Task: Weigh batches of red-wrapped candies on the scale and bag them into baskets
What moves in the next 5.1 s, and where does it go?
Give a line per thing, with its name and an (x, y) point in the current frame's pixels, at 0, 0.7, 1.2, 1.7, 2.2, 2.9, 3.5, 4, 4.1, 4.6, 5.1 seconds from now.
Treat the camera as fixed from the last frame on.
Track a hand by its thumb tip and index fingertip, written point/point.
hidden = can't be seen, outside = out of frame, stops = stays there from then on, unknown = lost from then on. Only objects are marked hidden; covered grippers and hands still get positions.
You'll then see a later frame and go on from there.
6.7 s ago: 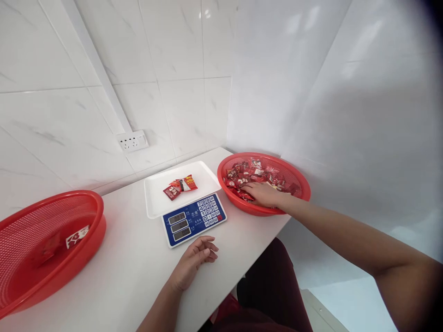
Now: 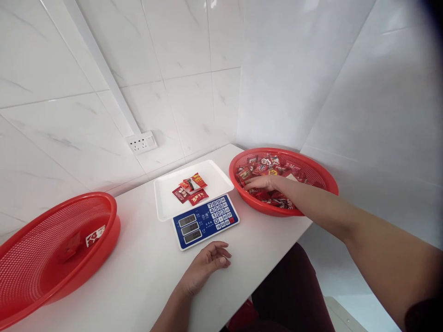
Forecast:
long red packet with white round logo: hidden hidden (251, 170) (249, 166) (249, 155) (200, 159) (199, 155) (231, 197) (231, 224) (229, 253) (229, 252)
small orange-red candy: hidden hidden hidden hidden hidden hidden (199, 172) (238, 222) (243, 246) (247, 270) (248, 269)
left hand: (225, 258)/(228, 246) (226, 259)/(229, 247) (225, 259)/(228, 247) (226, 261)/(228, 248) (226, 264)/(229, 250) (225, 265)/(229, 250) (224, 263)/(227, 249) (224, 259)/(227, 246) (223, 257)/(226, 243) (223, 252)/(226, 252) (226, 253)/(220, 255)
right hand: (246, 189)/(247, 193) (250, 189)/(245, 188) (250, 176)/(246, 173) (250, 169)/(248, 168) (249, 161)/(247, 163) (197, 168)/(198, 166) (196, 161)/(197, 162) (227, 216)/(227, 214) (229, 233)/(229, 231) (233, 258)/(233, 261) (235, 253)/(234, 256)

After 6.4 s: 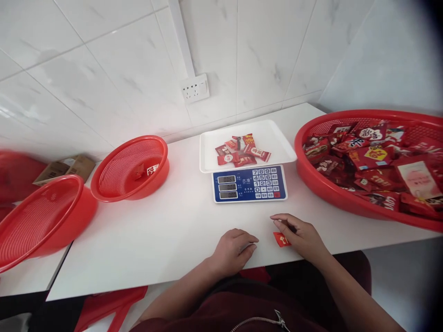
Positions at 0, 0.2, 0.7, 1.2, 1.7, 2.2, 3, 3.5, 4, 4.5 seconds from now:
small orange-red candy: (282, 239) (282, 238) (280, 236) (281, 239) (271, 247) (277, 236) (270, 241) (267, 242) (266, 244) (264, 244)
small orange-red candy: hidden hidden (228, 143) (221, 144) (250, 234) (263, 221) (258, 227) (256, 227) (254, 229) (254, 231)
red plastic basket with sticker: (43, 221) (43, 221) (43, 221) (43, 221) (43, 221) (43, 221) (43, 221) (106, 191) (141, 173) (141, 173)
left hand: (255, 247)/(262, 243) (249, 237)/(256, 232) (232, 145)/(231, 141) (226, 149)/(221, 146) (256, 238)/(257, 231) (260, 198)/(254, 171) (243, 147)/(234, 130) (166, 177)/(154, 165) (217, 160)/(209, 143) (226, 156)/(219, 145)
right hand: (276, 222)/(270, 220) (275, 220)/(270, 219) (276, 220)/(270, 220) (278, 224)/(271, 221) (263, 230)/(256, 217) (269, 218)/(262, 220) (265, 224)/(258, 225) (262, 227)/(255, 226) (258, 229)/(253, 228) (258, 230)/(253, 230)

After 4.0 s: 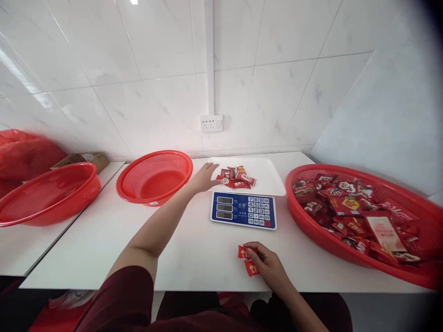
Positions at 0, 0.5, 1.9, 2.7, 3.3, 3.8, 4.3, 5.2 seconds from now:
red snack packet with pale lettering: (239, 184) (239, 184) (236, 179) (209, 158) hidden hidden hidden hidden
long red packet with white round logo: (225, 181) (225, 178) (171, 169) stops
red and white candy bar: (248, 180) (248, 180) (247, 178) (218, 158) (193, 168) (176, 174) stops
dark red snack packet: (226, 172) (225, 172) (161, 188) (161, 188) (161, 188) hidden hidden hidden
red, orange and white snack packet: (240, 172) (240, 172) (237, 171) hidden hidden (154, 187) stops
small orange-red candy: (252, 268) (250, 268) (255, 282) hidden hidden hidden (232, 175) (259, 171)
small orange-red candy: (243, 252) (242, 253) (242, 252) (238, 255) (240, 257) (244, 189) (228, 170) (228, 170)
left hand: (221, 181)/(217, 165) (228, 179)/(224, 169) (241, 181)/(246, 177) (210, 158)/(216, 156) (157, 169)/(157, 158) (218, 229)/(226, 224) (227, 237)/(233, 237) (232, 240)/(235, 241)
right hand: (247, 248)/(243, 249) (246, 250)/(242, 250) (248, 250)/(242, 249) (243, 257)/(238, 253) (244, 260)/(240, 255) (245, 188)/(242, 188) (284, 180)/(280, 176) (263, 169)/(260, 170)

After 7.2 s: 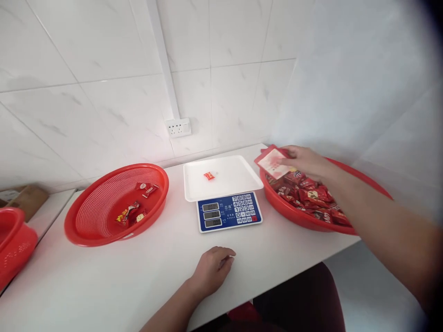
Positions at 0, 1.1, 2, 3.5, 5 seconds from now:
flat pink packet with red border: (274, 163) (242, 169) (230, 172) stops
red packet with yellow emblem: (274, 150) (219, 178) stops
right hand: (276, 163)/(272, 155) (251, 164)/(245, 164) unknown

